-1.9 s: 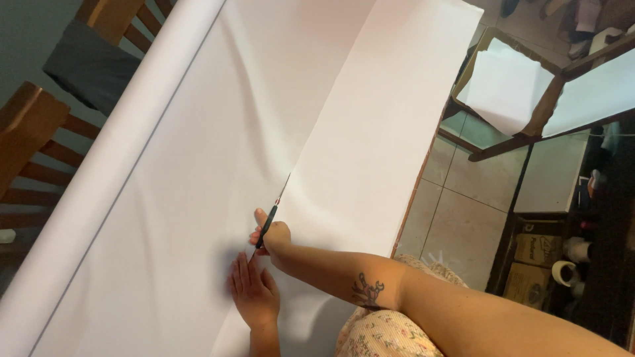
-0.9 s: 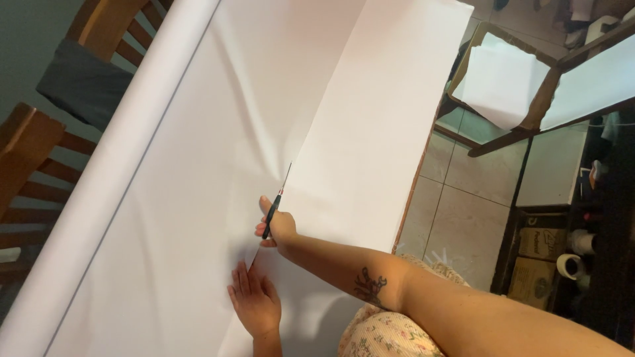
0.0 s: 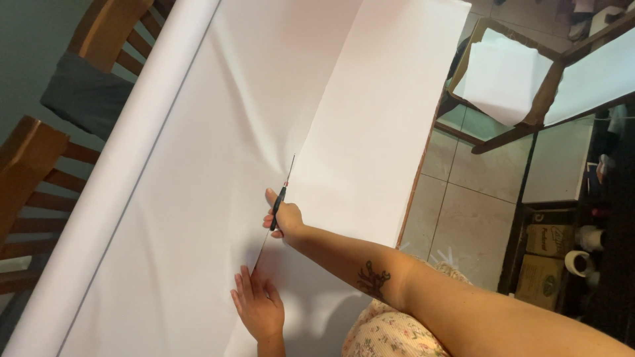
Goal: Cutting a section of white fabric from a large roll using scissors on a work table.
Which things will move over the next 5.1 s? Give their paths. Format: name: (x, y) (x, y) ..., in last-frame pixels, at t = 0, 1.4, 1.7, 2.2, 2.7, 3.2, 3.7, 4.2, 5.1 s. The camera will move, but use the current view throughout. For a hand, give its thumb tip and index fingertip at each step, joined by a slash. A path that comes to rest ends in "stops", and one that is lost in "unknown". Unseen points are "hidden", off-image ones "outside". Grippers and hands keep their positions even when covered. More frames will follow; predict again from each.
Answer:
black and red scissors: (282, 193) (291, 175) (293, 170) (295, 162) (298, 155) (301, 151) (305, 146) (302, 151) (307, 134)
left hand: (265, 284)/(254, 270) (265, 289)/(254, 277) (266, 287)/(254, 275) (266, 287)/(254, 276) (266, 288)/(254, 276) (266, 288)/(254, 277) (265, 290)/(253, 279) (289, 230)/(274, 215) (297, 194)/(278, 177)
right hand: (269, 190)/(269, 213) (278, 170)/(278, 193) (280, 168)/(283, 188) (281, 156)/(283, 180) (285, 149)/(287, 173) (288, 146)/(290, 169) (292, 145)/(295, 164) (290, 146)/(288, 168) (297, 128)/(293, 152)

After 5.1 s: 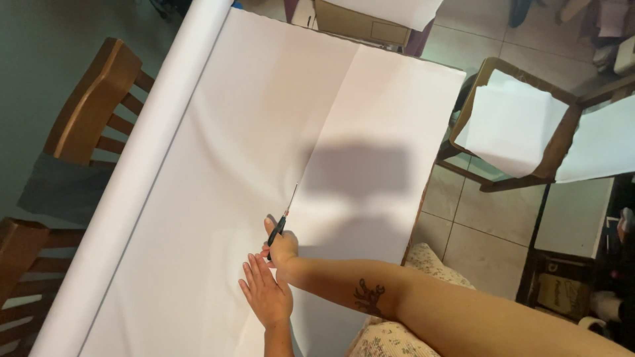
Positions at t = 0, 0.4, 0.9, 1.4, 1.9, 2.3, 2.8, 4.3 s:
black and red scissors: (282, 222) (285, 216) (290, 207) (293, 195) (297, 187) (299, 182) (302, 174) (312, 156)
right hand: (270, 219)/(267, 241) (273, 215)/(273, 236) (277, 207)/(276, 228) (277, 192)/(276, 208) (283, 185)/(283, 199) (286, 181)/(286, 201) (288, 169)/(288, 193) (298, 156)/(298, 174)

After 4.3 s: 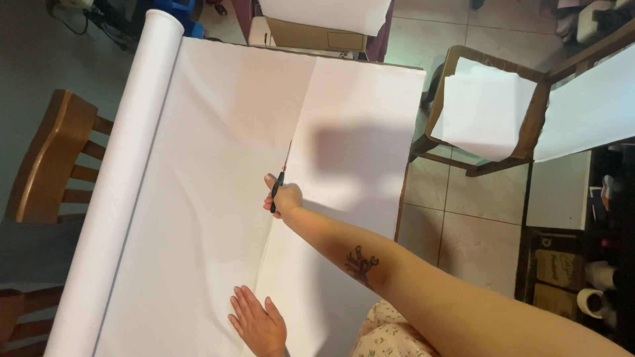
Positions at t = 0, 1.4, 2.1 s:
black and red scissors: (282, 176) (288, 151) (289, 141)
right hand: (267, 177)/(270, 196) (272, 150)/(280, 171) (275, 140)/(283, 160)

